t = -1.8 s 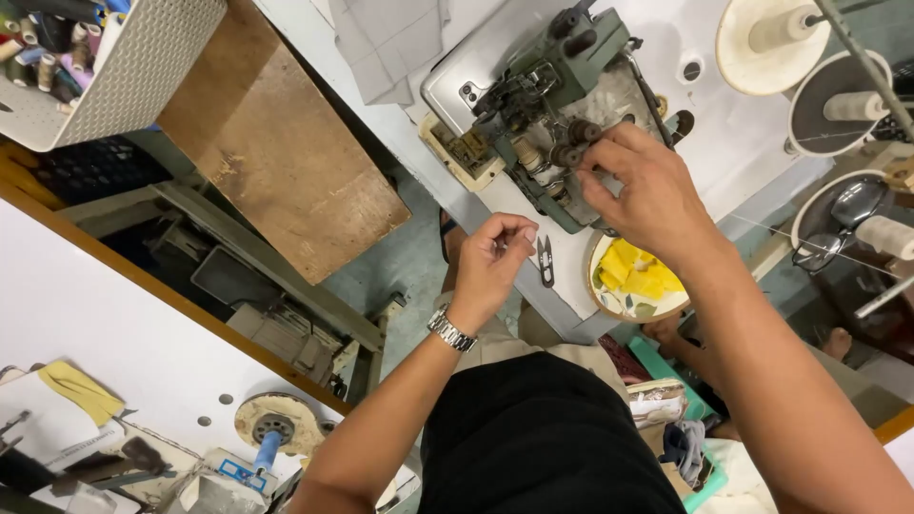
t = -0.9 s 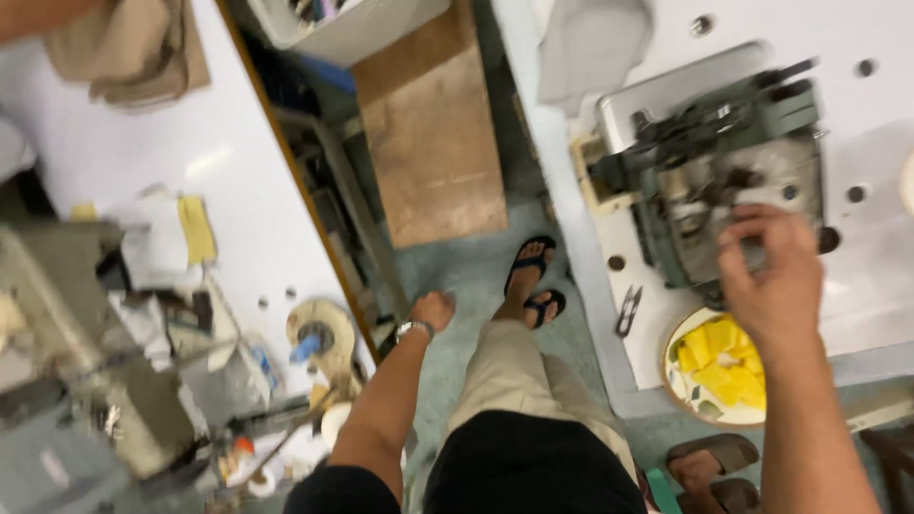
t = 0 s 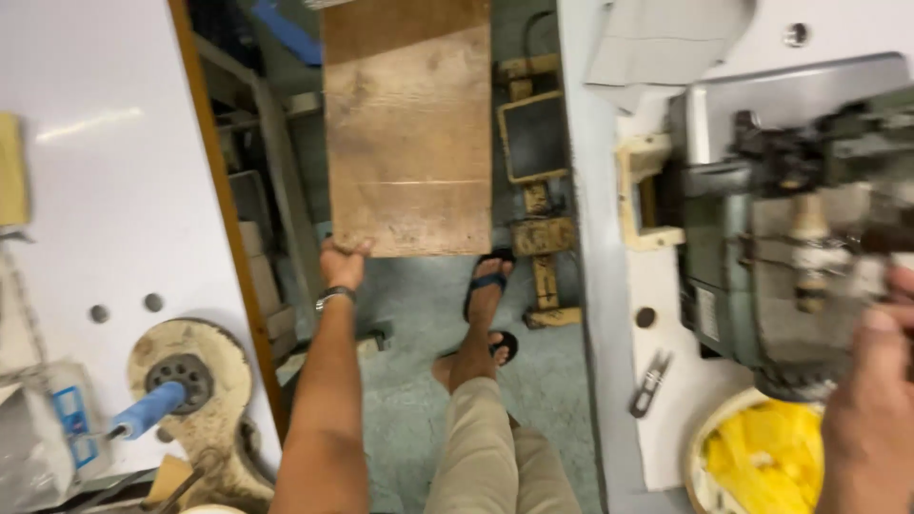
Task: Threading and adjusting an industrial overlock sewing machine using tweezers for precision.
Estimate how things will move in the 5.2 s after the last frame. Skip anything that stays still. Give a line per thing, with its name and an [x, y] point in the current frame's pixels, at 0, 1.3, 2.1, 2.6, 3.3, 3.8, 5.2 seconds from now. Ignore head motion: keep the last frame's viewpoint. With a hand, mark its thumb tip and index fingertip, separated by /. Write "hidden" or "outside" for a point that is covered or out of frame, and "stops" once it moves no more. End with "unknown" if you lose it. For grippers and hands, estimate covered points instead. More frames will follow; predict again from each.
wooden bench: [408, 114] [393, 168] [448, 10] stops
thin white thread: hidden hidden hidden hidden [823, 284] [863, 295] [797, 365]
left hand: [367, 234]/[338, 231] [462, 268]/[461, 253] [508, 298]/[484, 293] [478, 256]/[474, 256] [514, 218]/[513, 217] [564, 276]/[572, 283] [854, 350]/[828, 330]
right hand: [870, 311]/[870, 312] [810, 292]/[820, 295] [846, 299]/[836, 297] unknown

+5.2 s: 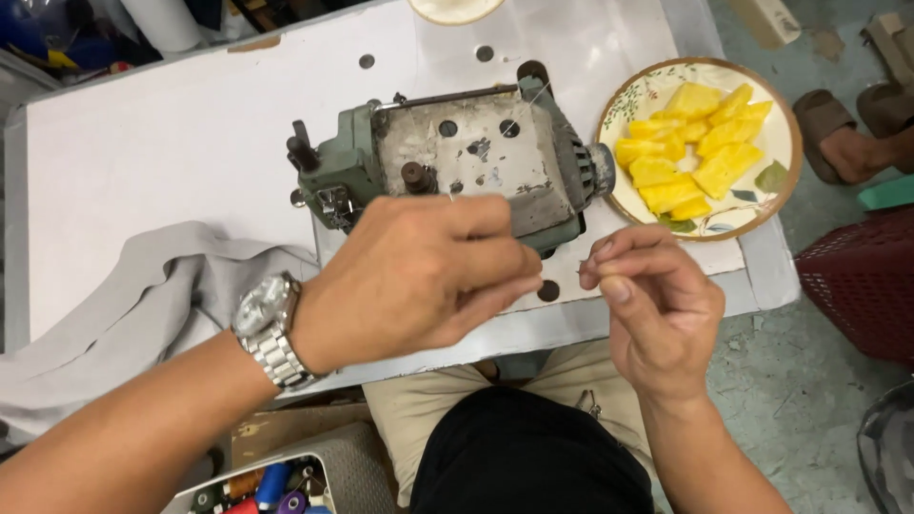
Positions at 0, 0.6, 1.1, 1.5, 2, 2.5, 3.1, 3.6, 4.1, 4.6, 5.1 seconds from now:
thin white thread: [568, 274] [690, 298] [622, 277] [531, 242] [520, 235] [516, 232] [499, 228] [496, 225] [542, 271] [493, 270] [502, 260]
left hand: [539, 274]/[525, 276] [686, 332]/[701, 281] [575, 267]/[566, 282] [469, 203]/[446, 234] [449, 202]/[433, 248] [453, 214]/[446, 239] [459, 211]/[449, 238] [456, 203]/[446, 236] [512, 238]/[493, 239] [485, 207]/[463, 225] [442, 176]/[447, 201]
right hand: [606, 282]/[609, 271] [704, 307]/[699, 296] [694, 301]/[695, 283] [578, 255]/[578, 248] [560, 243]/[560, 236] [545, 240]/[545, 234] [513, 236]/[506, 218] [495, 225]/[499, 223] [572, 270]/[576, 268] [500, 293]/[501, 291] [521, 271]/[525, 266]

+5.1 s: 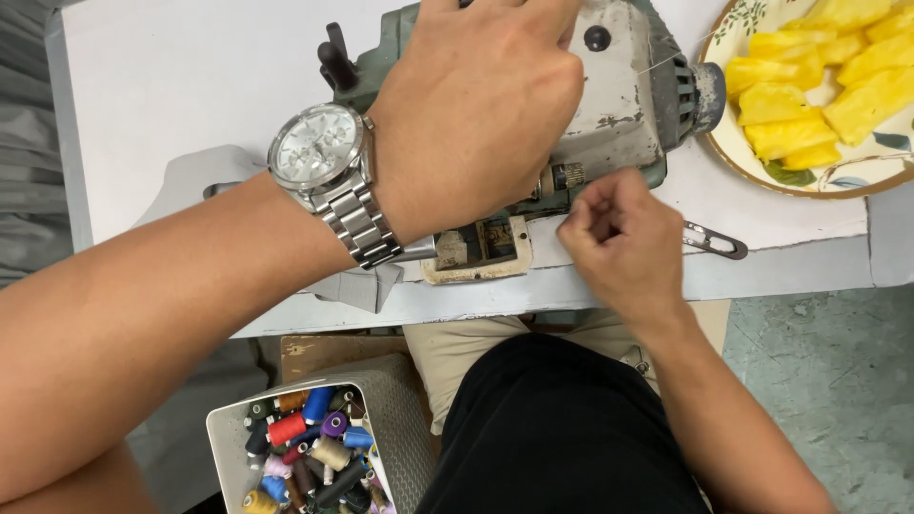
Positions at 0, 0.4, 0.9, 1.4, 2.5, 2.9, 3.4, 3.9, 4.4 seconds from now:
white basket of thread spools: [310, 457] [310, 457] [310, 457] [310, 457] [310, 457] [310, 457] [286, 494] [276, 448] [190, 462]
green hinged sewing machine cover: hidden hidden hidden hidden [503, 212] [503, 212] [503, 212] [515, 213] [515, 257]
thin white thread: [563, 203] [537, 218] [569, 200] [533, 223] [547, 263] hidden hidden hidden hidden
left hand: [501, 95]/[506, 128] [502, 103]/[508, 134] [524, 98]/[529, 132] [491, 109]/[485, 147] [499, 390]/[424, 373] [311, 396]/[311, 371] [256, 421]/[243, 423] [230, 402]/[217, 416] [406, 382]/[417, 362]
right hand: [581, 216]/[586, 211] [541, 242]/[549, 237] [586, 207]/[593, 199] [545, 242]/[554, 241] [566, 263]/[572, 262] [562, 245]/[568, 245] [545, 245]/[545, 221] [557, 221]/[565, 203] [659, 264]/[666, 264]

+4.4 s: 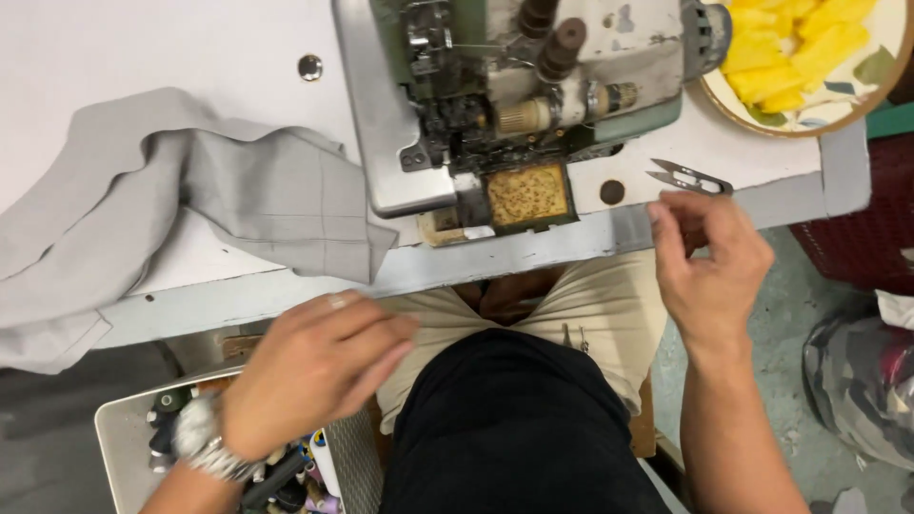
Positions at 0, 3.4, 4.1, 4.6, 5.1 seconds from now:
metal tweezers: hidden hidden [644, 215] [660, 229] [647, 210]
left hand: [406, 352]/[416, 329] [478, 271]/[489, 257] [554, 174]/[552, 172] [568, 178]/[568, 181] [563, 209]/[561, 208]

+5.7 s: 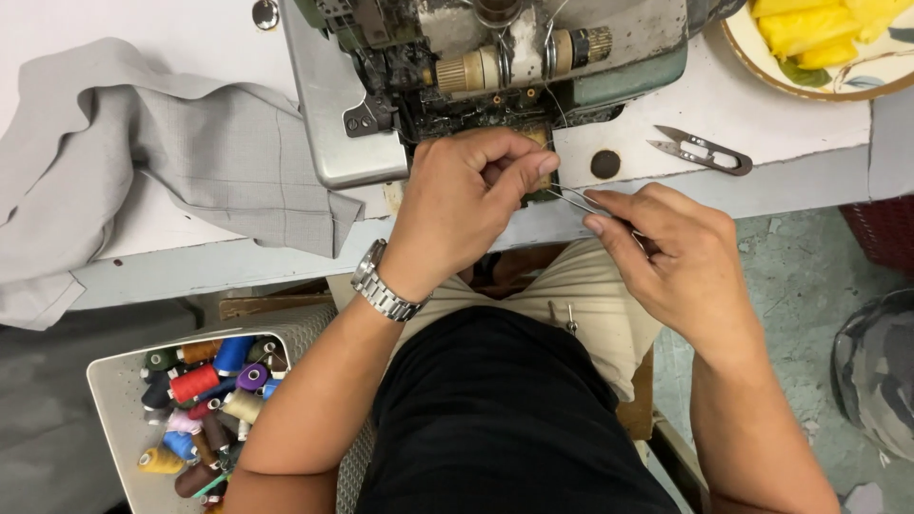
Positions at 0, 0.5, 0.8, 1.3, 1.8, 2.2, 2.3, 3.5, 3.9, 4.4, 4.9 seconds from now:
metal tweezers: [607, 216] [600, 217] [599, 218] [659, 173] [633, 162] [649, 156] [635, 160] [573, 208] [575, 208] [585, 138] [586, 139]
thin white thread: [558, 114] [558, 118] [556, 118] [567, 123] [552, 166] [558, 174] [553, 169] [546, 161] [547, 162] [551, 98] [547, 97]
left hand: [554, 156]/[553, 168] [560, 153]/[553, 170] [561, 157]/[551, 181] [565, 160]/[548, 189] [543, 180]/[543, 176] [552, 189]/[553, 183] [545, 185]/[548, 178] [534, 184]/[536, 172] [536, 191]/[536, 171] [510, 200]/[508, 179] [504, 203]/[505, 188]
right hand: [589, 220]/[592, 197] [584, 222]/[589, 202] [582, 224]/[587, 201] [618, 192]/[622, 183] [573, 177]/[571, 176] [598, 172]/[585, 157] [612, 179]/[601, 159] [568, 216]/[545, 211] [569, 214]/[546, 213] [579, 145]/[576, 136] [581, 138]/[583, 165]

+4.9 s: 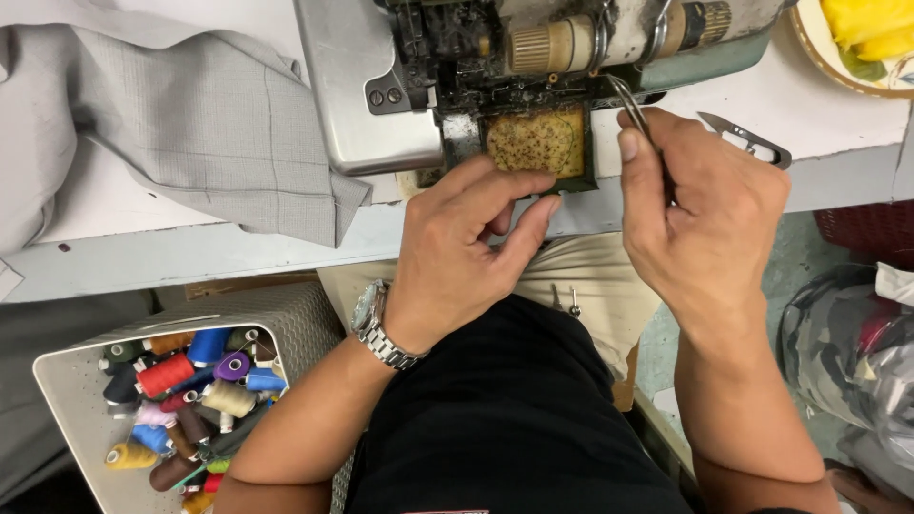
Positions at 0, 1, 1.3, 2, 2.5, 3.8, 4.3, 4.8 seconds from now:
metal tweezers: [643, 128] [632, 130] [618, 131] [604, 223] [601, 204] [592, 127] [586, 118] [581, 129]
thin white thread: [603, 76] [597, 81] [594, 81] [585, 124] [588, 124] [586, 87] [575, 81] [569, 92]
left hand: [551, 200]/[552, 182] [535, 209]/[536, 198] [536, 214]/[537, 203] [595, 193]/[581, 162] [577, 201]/[566, 167] [506, 215]/[511, 198] [497, 218]/[502, 202] [496, 219]/[500, 203]
right hand: [638, 128]/[635, 157] [621, 142]/[627, 158] [603, 138]/[609, 124] [594, 218]/[583, 209] [599, 212]/[579, 208] [593, 133]/[585, 154] [587, 126]/[582, 144] [581, 131]/[583, 156]

